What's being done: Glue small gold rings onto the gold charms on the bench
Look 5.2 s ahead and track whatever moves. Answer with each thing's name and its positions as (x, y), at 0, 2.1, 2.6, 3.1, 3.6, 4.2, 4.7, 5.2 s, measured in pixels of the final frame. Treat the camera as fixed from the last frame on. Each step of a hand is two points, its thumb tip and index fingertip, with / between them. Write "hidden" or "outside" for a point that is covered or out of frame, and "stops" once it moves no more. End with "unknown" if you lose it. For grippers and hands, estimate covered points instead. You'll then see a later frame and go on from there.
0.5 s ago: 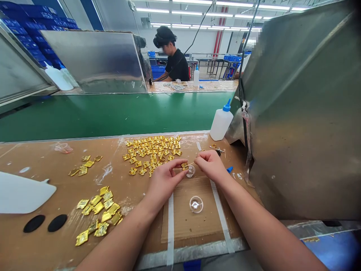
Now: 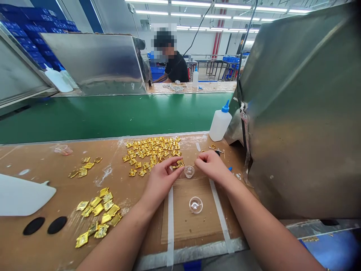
square gold charm: (180, 163) hidden hidden (181, 161) (177, 156) (178, 158) stops
small gold ring: hidden hidden hidden outside (213, 142) (198, 142) (192, 141) (191, 142)

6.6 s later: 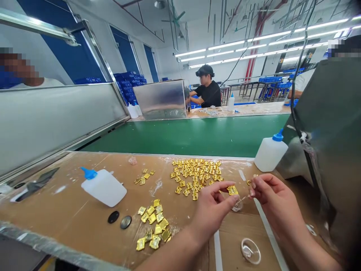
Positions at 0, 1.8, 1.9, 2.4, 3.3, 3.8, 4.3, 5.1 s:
square gold charm: (232, 190) (233, 193) (232, 193) (239, 200) (240, 205) stops
small gold ring: (249, 183) (261, 181) (259, 180) (240, 192) (239, 199) stops
thin wooden glue stick: (244, 199) (256, 201) (253, 201) hidden hidden hidden hidden hidden
left hand: (242, 198)/(236, 186) (242, 198)/(233, 187) (243, 198)/(233, 186) (248, 205)/(246, 195) (248, 210)/(244, 205) (247, 210)/(244, 204) (241, 201)/(234, 206) (241, 202)/(236, 208)
right hand: (256, 178)/(256, 183) (266, 182)/(256, 188) (265, 183)/(252, 187) (246, 208)/(234, 193) (244, 209)/(235, 201) (243, 209)/(233, 200) (242, 206)/(236, 201) (242, 205)/(239, 203)

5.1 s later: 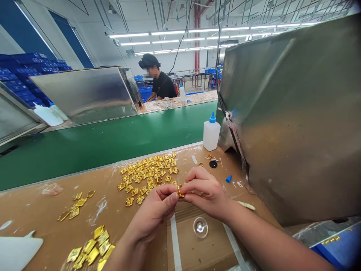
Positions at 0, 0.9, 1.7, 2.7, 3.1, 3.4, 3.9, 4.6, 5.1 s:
square gold charm: (180, 196) (182, 192) (182, 194) (179, 186) (180, 189) (178, 186) (165, 177) (157, 201) (175, 189)
small gold ring: (179, 190) (180, 189) (182, 189) (183, 186) (181, 193) (180, 193) (164, 173) (157, 198) (174, 186)
thin wooden glue stick: hidden hidden hidden hidden hidden hidden (184, 187) (193, 167) (193, 167)
left hand: (179, 193)/(182, 198) (179, 191)/(185, 196) (180, 192)/(185, 195) (178, 193)/(181, 177) (174, 194)/(181, 181) (174, 195)/(179, 185) (165, 179)/(165, 176) (155, 199)/(156, 193) outside
right hand: (181, 196)/(181, 194) (182, 193)/(182, 189) (183, 195)/(185, 198) (182, 186)/(182, 185) (182, 188)/(181, 190) (183, 188)/(181, 189) (188, 176)/(184, 185) (197, 165)/(194, 172) (196, 165)/(193, 172)

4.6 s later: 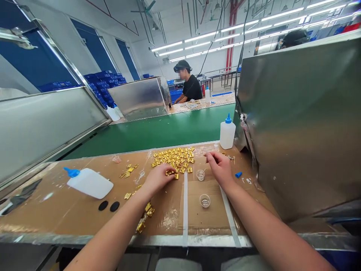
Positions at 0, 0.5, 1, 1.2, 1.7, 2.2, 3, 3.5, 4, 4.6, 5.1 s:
square gold charm: (176, 176) (189, 171) (189, 171) hidden hidden hidden hidden hidden hidden hidden hidden
small gold ring: (176, 174) (189, 169) (189, 169) hidden hidden hidden hidden hidden hidden hidden hidden
square gold charm: hidden (141, 226) (171, 193) (189, 162) (192, 160) (199, 162) (197, 163) (195, 167) (197, 168) (193, 165) (195, 166)
thin wooden glue stick: (205, 156) (204, 156) (202, 156) (200, 166) (200, 170) (201, 168) (204, 167) (202, 163) (202, 164) (203, 163) (200, 171)
left hand: (175, 176)/(176, 173) (141, 228)/(138, 229) (171, 197)/(173, 197) (191, 166)/(191, 164) (197, 169)/(193, 158) (199, 176)/(200, 158) (203, 176)/(199, 160) (197, 170)/(197, 164) stops
right hand: (207, 154)/(205, 161) (206, 155)/(204, 161) (204, 157)/(209, 165) (202, 165)/(210, 174) (202, 169)/(207, 173) (204, 167)/(208, 172) (207, 162)/(212, 166) (206, 158)/(212, 164) (204, 158)/(210, 165) (205, 163)/(210, 168) (203, 169)/(208, 172)

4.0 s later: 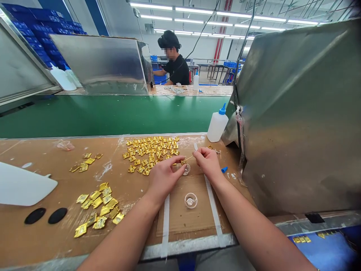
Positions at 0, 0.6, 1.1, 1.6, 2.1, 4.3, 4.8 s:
thin wooden glue stick: (190, 158) (191, 157) (187, 166) (189, 157) (188, 158) hidden hidden
right hand: (193, 152)/(199, 160) (193, 157)/(199, 163) (190, 163)/(195, 167) (193, 151)/(199, 159) (193, 151)/(198, 159) unknown

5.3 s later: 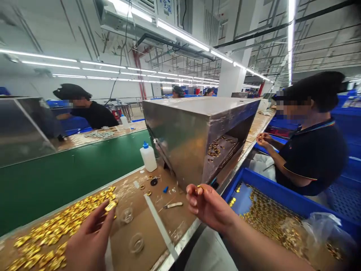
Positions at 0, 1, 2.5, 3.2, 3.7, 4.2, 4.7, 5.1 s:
square gold charm: (111, 205) (114, 206) (114, 206) (118, 204) (121, 201) (135, 186) (134, 196) (127, 206)
small gold ring: (199, 189) (122, 188) (116, 202) (120, 199) (121, 197) (132, 185) (130, 198) (122, 208)
left hand: (112, 209)/(105, 203) (117, 209)/(113, 202) (117, 208)/(113, 198) (95, 228)/(104, 196) (96, 226)/(109, 192) (117, 216)/(123, 200) (118, 216)/(122, 204) (128, 217)/(119, 204)
right hand: (205, 191)/(200, 194) (134, 182)/(119, 189) (123, 212)/(113, 206) (124, 205)/(118, 204) (122, 204)/(119, 204) (132, 186)/(133, 190) (131, 193)/(134, 205) (122, 204)/(127, 214)

